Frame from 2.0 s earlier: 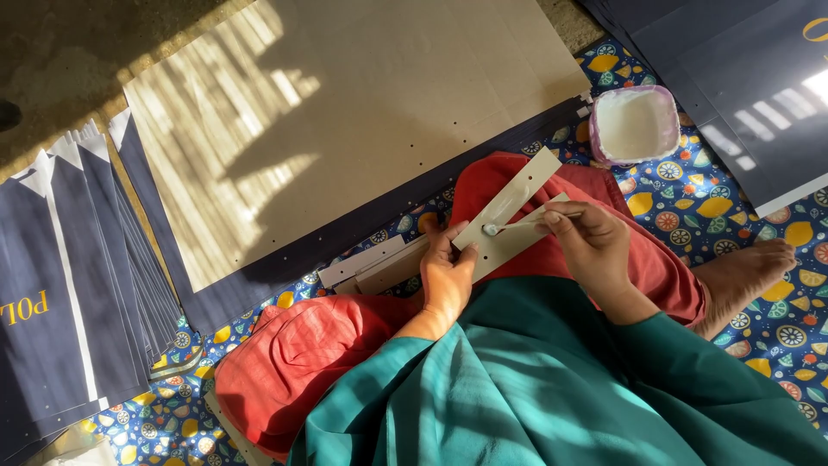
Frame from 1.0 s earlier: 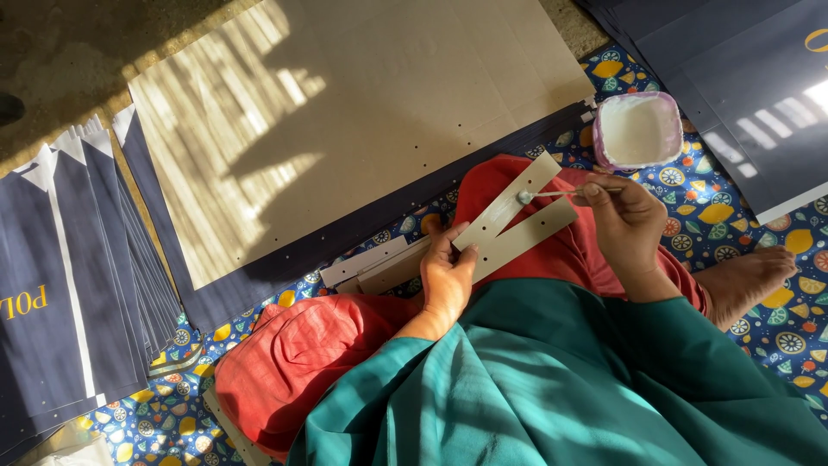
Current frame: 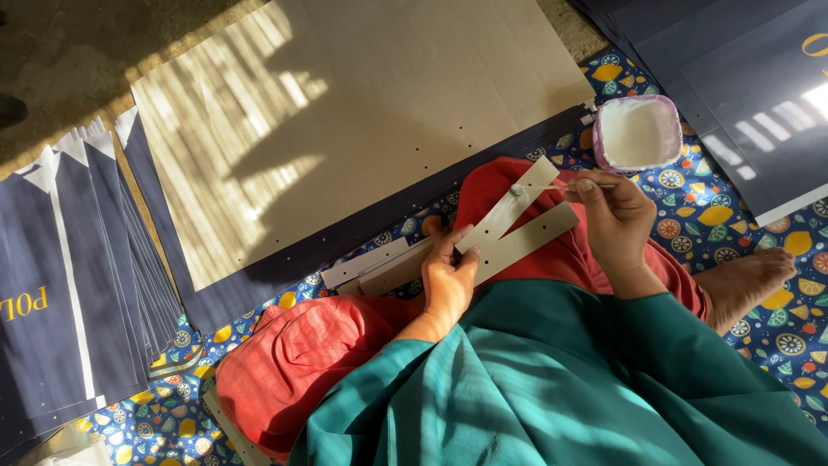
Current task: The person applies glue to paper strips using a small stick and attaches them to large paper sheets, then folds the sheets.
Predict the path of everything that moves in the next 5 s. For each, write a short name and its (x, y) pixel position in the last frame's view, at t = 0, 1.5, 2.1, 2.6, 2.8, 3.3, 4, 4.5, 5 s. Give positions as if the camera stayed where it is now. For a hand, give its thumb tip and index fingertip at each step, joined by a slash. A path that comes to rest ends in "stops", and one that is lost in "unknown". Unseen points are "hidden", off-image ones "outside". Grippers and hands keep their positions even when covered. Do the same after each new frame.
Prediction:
small glue applicator stick: (549, 189) (505, 263) (543, 232) (503, 268) (521, 254) (512, 255) (502, 256) (534, 228) (501, 261)
white paper strip with two holes: (507, 207) (503, 189) (511, 189) (502, 187) (498, 184) stops
white paper strip with two holes: (524, 241) (517, 230) (511, 235) (512, 229) stops
left hand: (475, 254)/(470, 229) (468, 243)/(459, 222) (468, 245)/(461, 224) (463, 243)/(455, 223) stops
right hand: (581, 180)/(578, 176) (517, 273)/(512, 271) (566, 236)/(555, 232) (522, 273)/(516, 274) (549, 255)/(536, 253) (534, 263)/(524, 264) (520, 262)/(512, 258) (562, 233)/(546, 231) (524, 267)/(515, 263)

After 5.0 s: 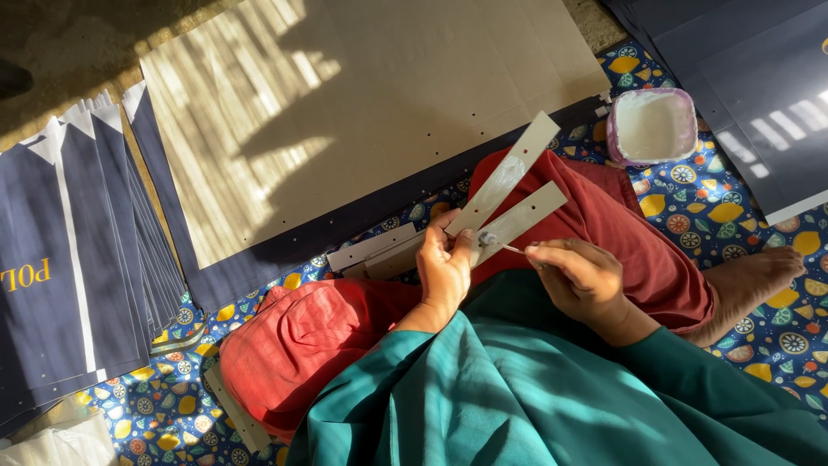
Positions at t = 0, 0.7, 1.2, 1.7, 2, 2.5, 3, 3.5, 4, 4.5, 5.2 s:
small glue applicator stick: (512, 249) (539, 217) (660, 143) (669, 162) stops
white paper strip with two holes: (505, 175) (502, 175) (476, 156) (378, 138) (364, 143) (344, 153) (368, 110) (382, 115) stops
white paper strip with two holes: (516, 220) (513, 219) (498, 200) (401, 169) (386, 170) (431, 154) (461, 132) (460, 136) stops
left hand: (468, 232)/(459, 211) (467, 232)/(457, 210) (450, 222)/(435, 205) (382, 212)/(362, 202) (371, 215)/(351, 208) (352, 203)/(318, 194) (414, 162)/(387, 141) (432, 166)/(399, 142) stops
right hand: (536, 255)/(527, 251) (564, 220)/(552, 216) (680, 151)/(673, 167) (588, 175)/(581, 172) (422, 189)/(417, 172) (482, 116)/(473, 121) (505, 113)/(499, 115) (505, 117)/(498, 118) (504, 121)/(499, 121) stops

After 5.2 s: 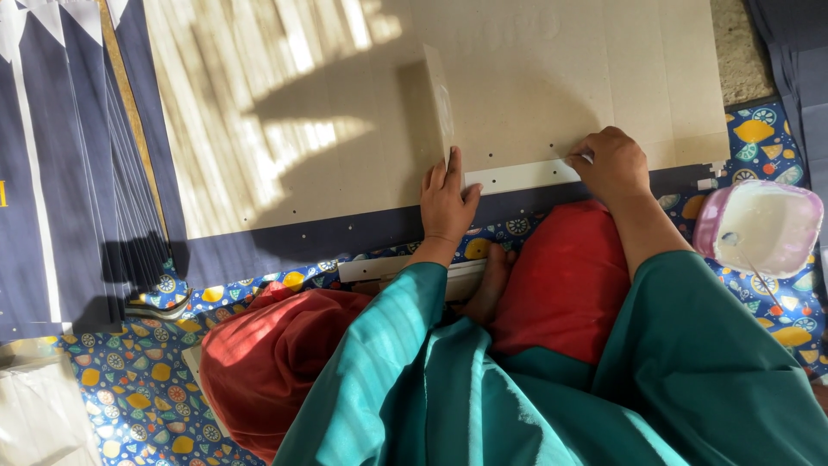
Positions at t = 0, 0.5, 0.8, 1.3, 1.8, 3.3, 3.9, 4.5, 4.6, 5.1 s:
white paper strip with two holes: (440, 102) (441, 101) (443, 101) (446, 102) (322, 143) (257, 194) (286, 209) stops
white paper strip with two holes: (524, 176) (525, 176) (522, 176) (527, 174) (522, 179) (502, 184) stops
left hand: (480, 185)/(455, 148) (480, 183)/(458, 148) (480, 182)/(458, 147) (479, 183)/(460, 150) (273, 178)/(277, 184) (204, 233)/(198, 198) (252, 216)/(244, 203) (250, 217)/(237, 204) (250, 216)/(237, 204) (259, 213)/(240, 200)
right hand: (576, 159)/(577, 153) (569, 165)/(567, 162) (563, 166)/(559, 164) (491, 182)/(490, 180) (500, 175)/(498, 169) (318, 180)/(320, 179) (319, 201)/(325, 198) (320, 208)/(326, 202) (318, 208)/(324, 201) (328, 210)/(324, 201)

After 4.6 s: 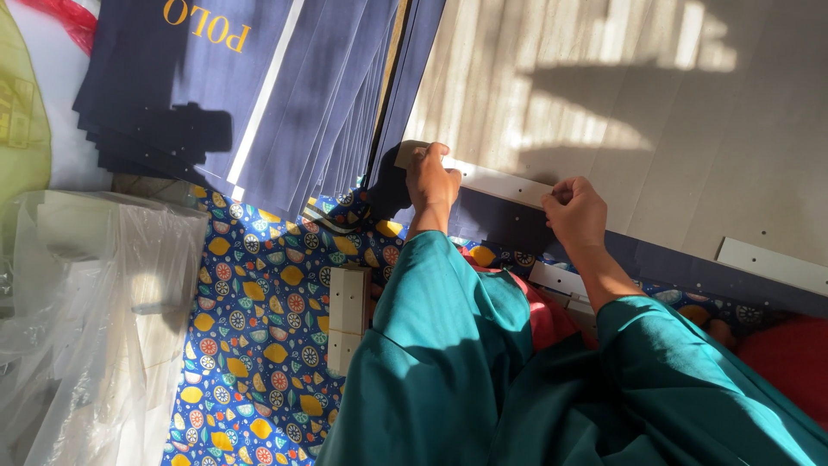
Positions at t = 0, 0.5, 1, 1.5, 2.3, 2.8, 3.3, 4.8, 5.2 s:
left hand: (452, 171)/(446, 154) (456, 172)/(445, 151) (457, 172)/(441, 146) (456, 174)/(442, 148) (456, 174)/(442, 148) (453, 173)/(440, 147) (461, 184)/(462, 177) (473, 204)/(475, 172) (490, 203)/(470, 173)
right hand: (549, 198)/(556, 194) (547, 204)/(546, 193) (544, 207)/(543, 188) (543, 208)/(542, 190) (545, 209)/(542, 191) (545, 210)/(543, 192) (545, 210)/(541, 192) (513, 207)/(499, 185) (515, 206)/(499, 183)

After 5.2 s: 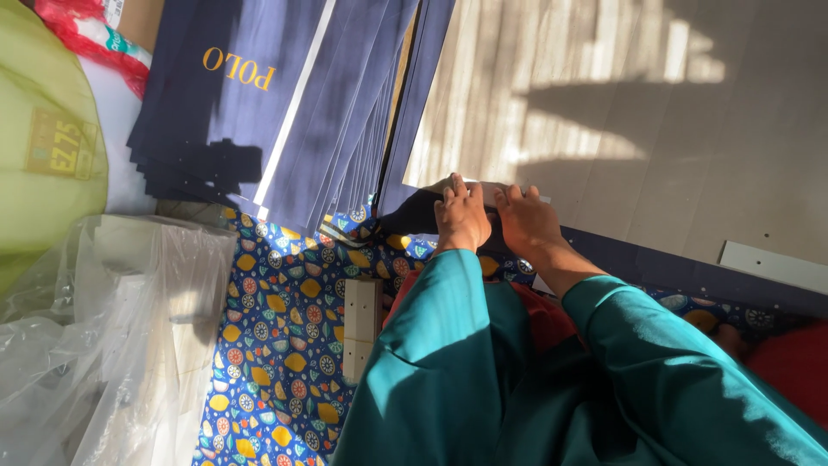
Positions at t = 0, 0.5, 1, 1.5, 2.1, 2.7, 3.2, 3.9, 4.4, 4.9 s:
white paper strip with two holes: (492, 192) (490, 193) (501, 197) (505, 198) (508, 198) (501, 197) (500, 196) (509, 199) stops
left hand: (490, 214)/(471, 186) (495, 219)/(461, 177) (507, 224)/(497, 187) (505, 222)/(500, 186) (482, 195)/(481, 187) (457, 193)/(433, 151) (457, 192)/(434, 152) (490, 209)/(470, 178) (504, 213)/(496, 184) (669, 260)/(684, 223)
right hand: (513, 215)/(498, 194) (513, 216)/(505, 200) (512, 228)/(514, 202) (520, 233)/(526, 205) (524, 236)/(523, 205) (526, 236)/(524, 204) (524, 236)/(521, 203) (530, 237)/(526, 207) (781, 254)/(769, 249) (820, 287)/(800, 277)

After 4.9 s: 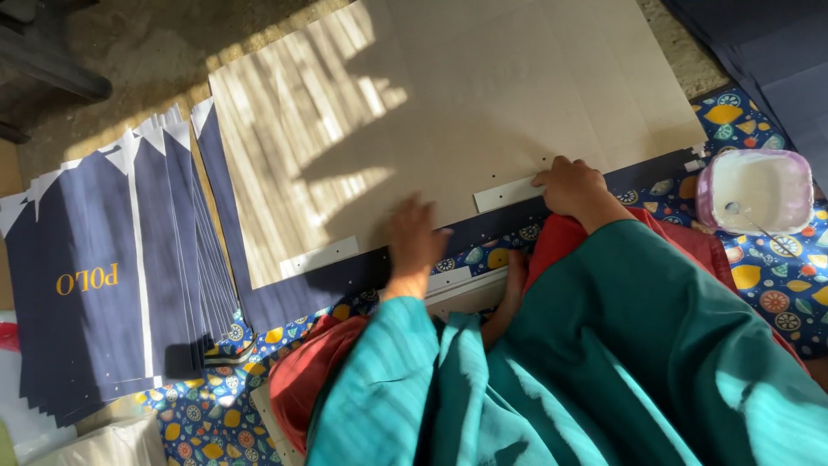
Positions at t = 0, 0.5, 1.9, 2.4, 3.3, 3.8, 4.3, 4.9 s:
large navy paper sheet with beige back: (446, 106) (446, 106) (419, 82) (425, 99) (368, 103) (378, 112) stops
left hand: (449, 230)/(434, 202) (510, 237)/(493, 195) (413, 189)/(383, 156) (459, 259)/(446, 187) (336, 270)/(293, 268) (344, 259)/(298, 254) (378, 264)/(370, 232) (383, 261)/(365, 236)
right hand: (546, 188)/(541, 186) (537, 187)/(534, 186) (604, 115)/(633, 104) (552, 182)/(550, 190) (465, 225)/(435, 192) (458, 213)/(433, 184) (471, 206)/(454, 172) (460, 212)/(444, 186)

